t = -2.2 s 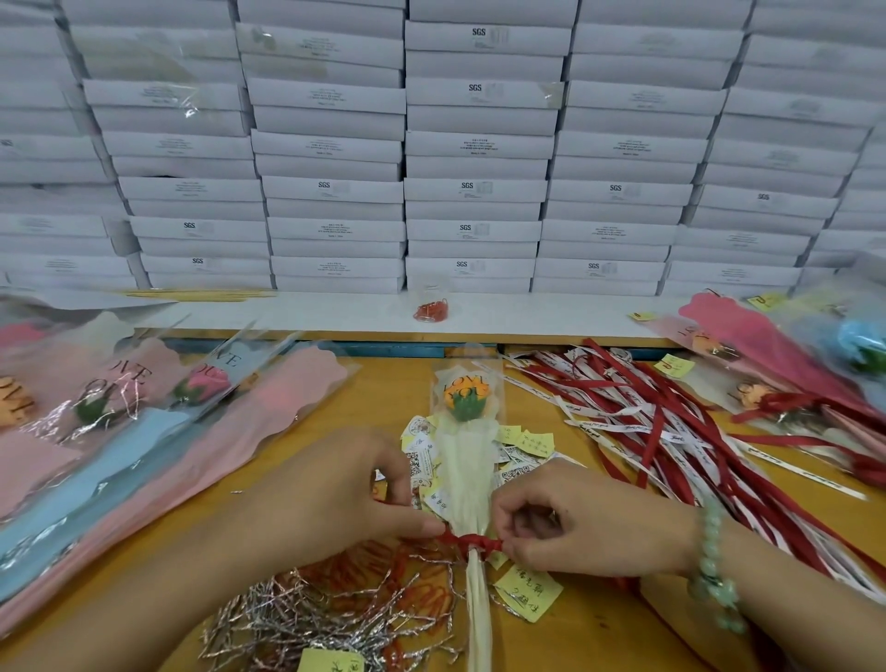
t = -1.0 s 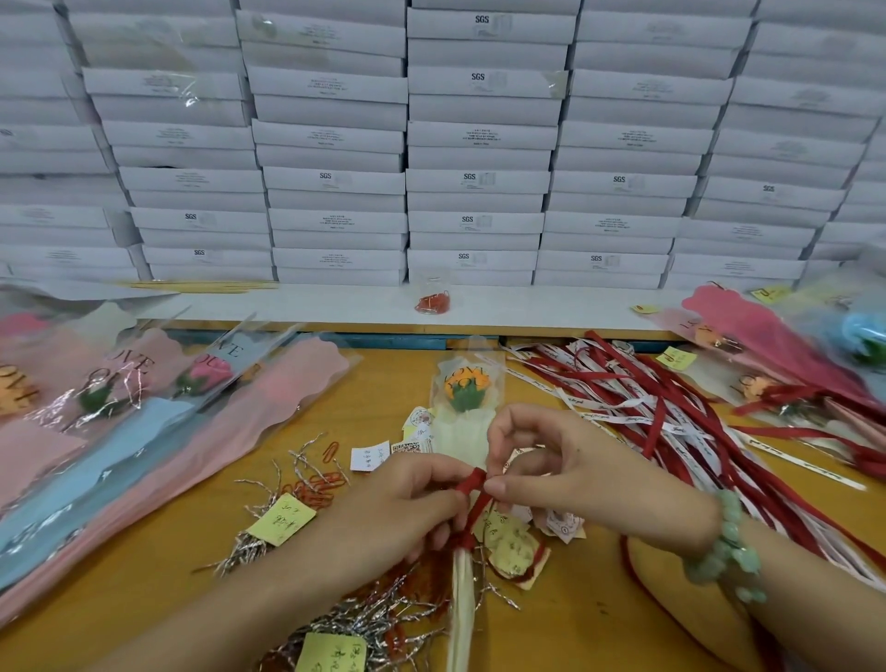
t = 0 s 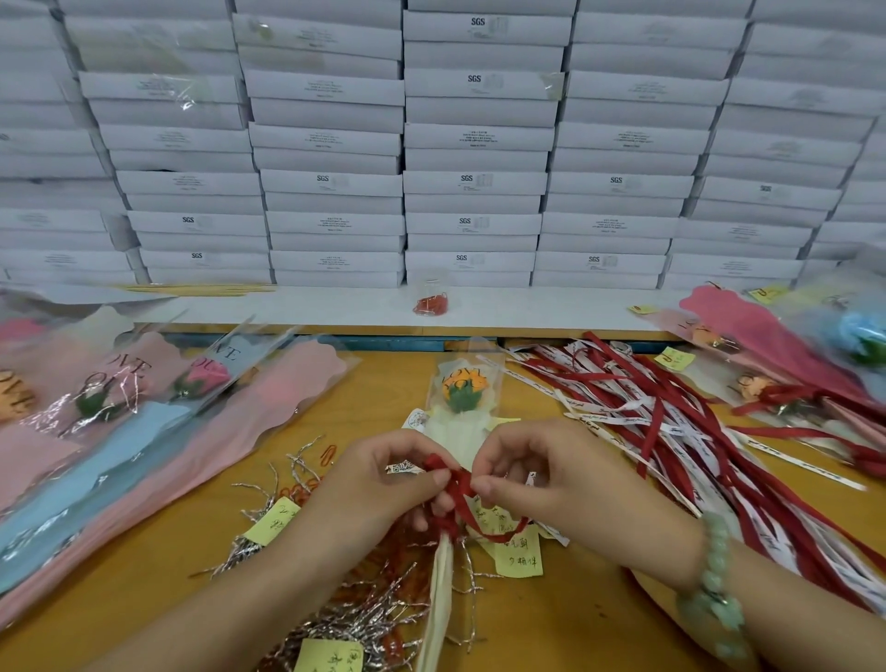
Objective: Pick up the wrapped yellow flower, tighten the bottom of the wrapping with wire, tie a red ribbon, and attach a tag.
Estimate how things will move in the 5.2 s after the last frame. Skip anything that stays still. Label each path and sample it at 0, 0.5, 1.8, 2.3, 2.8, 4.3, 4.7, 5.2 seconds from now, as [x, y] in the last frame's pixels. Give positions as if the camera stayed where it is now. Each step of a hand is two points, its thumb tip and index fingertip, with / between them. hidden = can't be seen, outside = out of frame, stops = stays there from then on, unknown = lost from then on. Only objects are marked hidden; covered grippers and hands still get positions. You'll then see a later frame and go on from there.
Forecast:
wrapped yellow flower: [458, 446] [461, 448] [479, 469] [477, 469] [487, 466] [435, 549] [442, 565] [457, 584]
red ribbon: [455, 499] [467, 503] [489, 525] [492, 525] [512, 531] hidden hidden hidden
white handwritten tag: hidden hidden hidden hidden hidden [522, 503] [527, 494] [535, 425]
left hand: [452, 476]/[464, 476] [474, 499]/[477, 485] [468, 560]/[470, 554] [475, 554]/[475, 498] [511, 560]/[519, 540] [424, 442]/[405, 364] [444, 480]/[421, 368] [428, 462]/[424, 410]
right hand: [465, 482]/[472, 490] [459, 511]/[469, 462] [524, 494]/[512, 486] [514, 486]/[508, 474] [478, 377]/[506, 358] [513, 503]/[527, 461] [527, 481]/[528, 461] [540, 414]/[528, 395]

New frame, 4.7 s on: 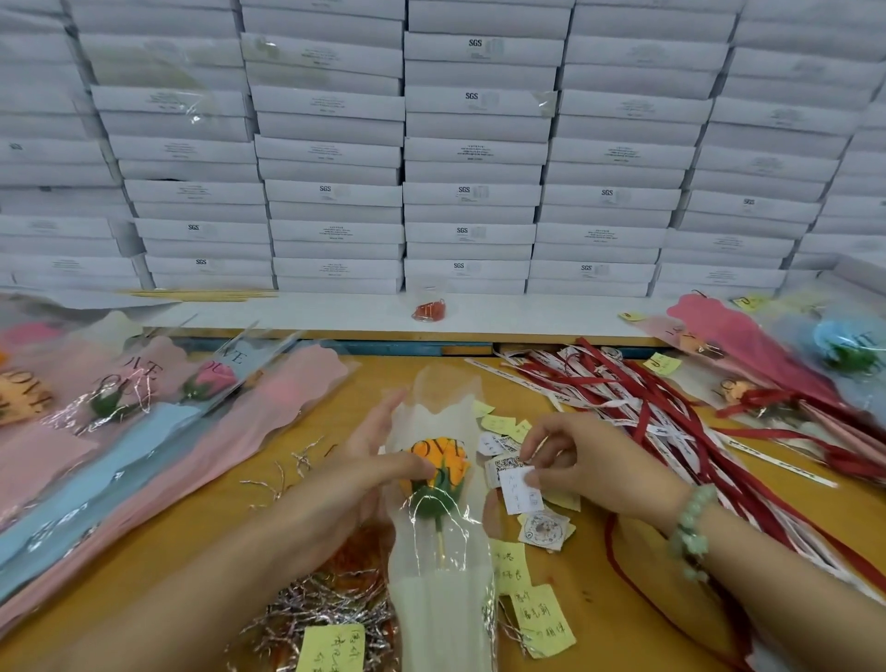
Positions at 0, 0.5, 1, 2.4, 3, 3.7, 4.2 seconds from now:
wrapped yellow flower: [440, 554] [454, 574] [457, 571] [466, 575] stops
white handwritten tag: [521, 490] [528, 425] [438, 406] [442, 429] stops
left hand: [443, 475]/[421, 372] [427, 460]/[423, 411] [436, 481]/[426, 393] [385, 543]/[382, 514] [381, 521]/[382, 512] [377, 498]/[393, 500] [378, 501]/[379, 490]
right hand: [520, 478]/[521, 459] [533, 415]/[521, 397] [436, 390]/[440, 397] [440, 416]/[440, 410] stops

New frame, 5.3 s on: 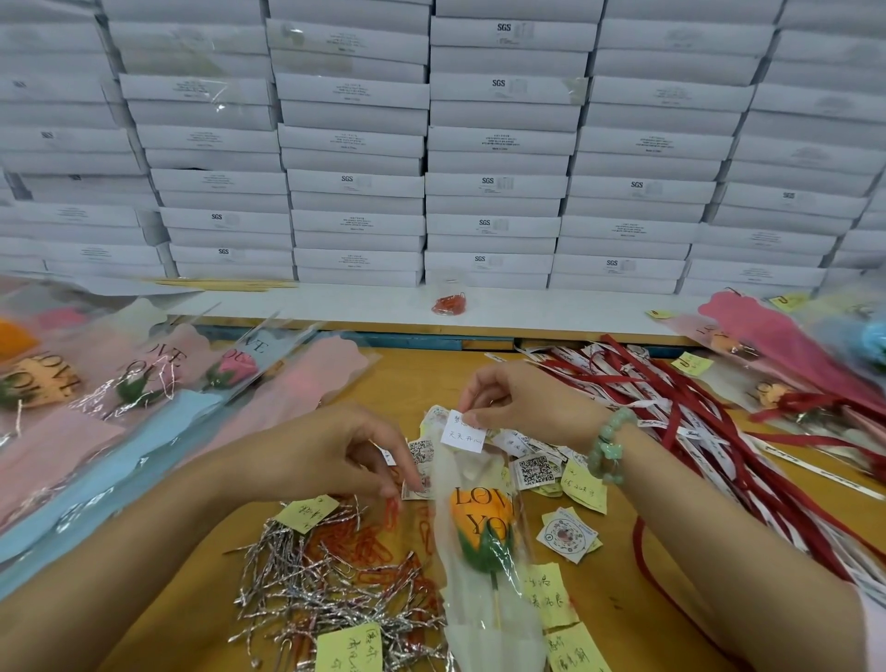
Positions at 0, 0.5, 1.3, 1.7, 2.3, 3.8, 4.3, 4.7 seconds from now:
white handwritten tag: [464, 432] [465, 431] [456, 428] [452, 428] [456, 425] [467, 415] stops
red paper clip: hidden hidden [397, 401] [444, 404] [452, 403] [467, 392] stops
left hand: [400, 488]/[421, 487] [427, 541]/[444, 544] [391, 402]/[408, 400] [436, 389]/[455, 401] [456, 388]/[458, 383] [465, 404]/[458, 399] stops
right hand: [461, 417]/[459, 413] [462, 416]/[460, 414] [451, 412]/[457, 403] [446, 412]/[454, 398] [452, 405]/[449, 405] [475, 385]/[464, 381] [474, 389]/[473, 376] [463, 391]/[456, 379]

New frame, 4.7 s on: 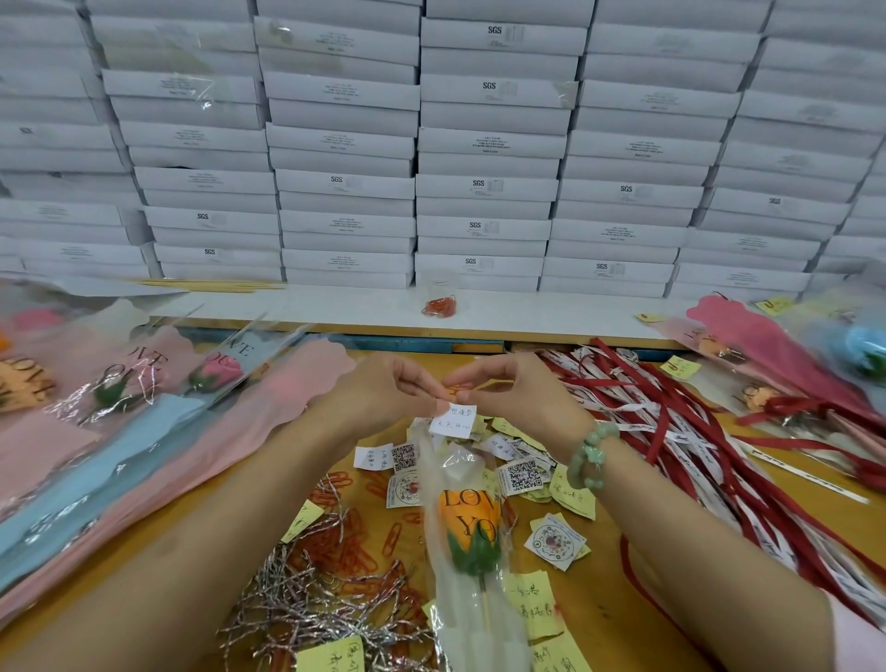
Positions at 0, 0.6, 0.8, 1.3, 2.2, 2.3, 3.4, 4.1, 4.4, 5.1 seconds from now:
left hand: [453, 409]/[451, 403] [457, 409]/[451, 402] [461, 405]/[452, 403] [458, 408]/[449, 405] [458, 406]/[452, 396] [457, 408]/[450, 397] [458, 404]/[454, 394] [455, 397]/[453, 389] [442, 360]/[440, 349] unknown

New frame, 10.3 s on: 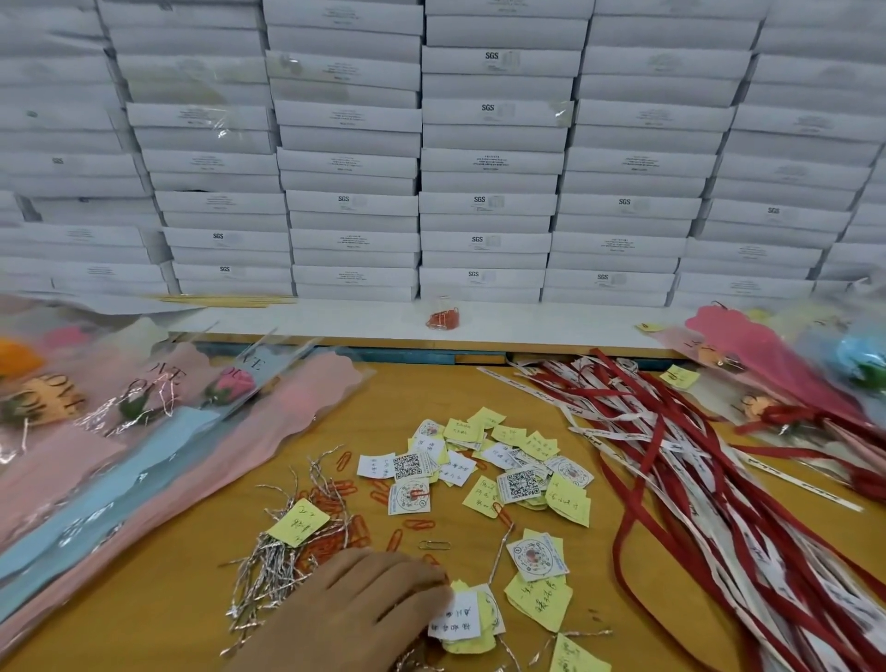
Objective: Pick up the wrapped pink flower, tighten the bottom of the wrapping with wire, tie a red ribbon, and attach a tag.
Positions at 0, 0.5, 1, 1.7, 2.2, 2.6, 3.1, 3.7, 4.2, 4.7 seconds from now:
wrapped pink flower: [216, 467] [216, 467] [216, 467] [229, 463] [228, 442] [255, 400] [463, 454] [476, 462] [482, 463] [486, 464]

